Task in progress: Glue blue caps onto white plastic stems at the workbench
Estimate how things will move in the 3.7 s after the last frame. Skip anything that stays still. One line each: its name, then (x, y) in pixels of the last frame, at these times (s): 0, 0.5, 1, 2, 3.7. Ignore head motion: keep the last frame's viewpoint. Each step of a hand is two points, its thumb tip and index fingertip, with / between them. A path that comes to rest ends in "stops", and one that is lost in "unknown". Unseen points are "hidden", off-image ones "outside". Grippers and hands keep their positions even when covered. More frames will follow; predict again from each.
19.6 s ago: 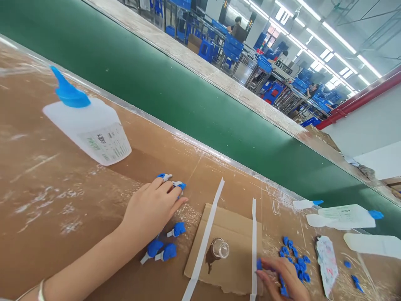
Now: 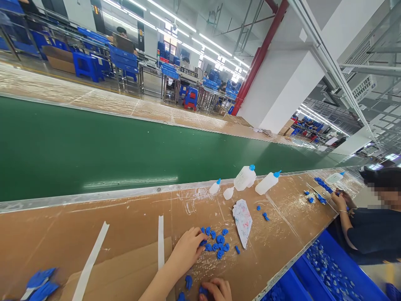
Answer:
blue plastic cap: (203, 230) (203, 230) (199, 239) (203, 249) hidden
blue plastic cap: hidden hidden hidden (220, 274) (211, 284)
left hand: (206, 246)/(206, 242) (202, 257)/(198, 258) (203, 244)/(201, 240) (209, 253)/(206, 249) (222, 248)/(222, 240)

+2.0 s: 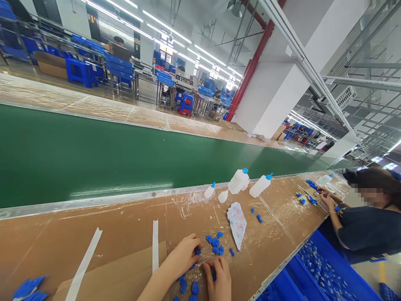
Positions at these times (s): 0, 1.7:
blue plastic cap: (214, 274) (205, 286)
left hand: (203, 254)/(201, 251) (216, 248)/(215, 241)
right hand: (207, 263)/(203, 269) (208, 278)/(210, 280)

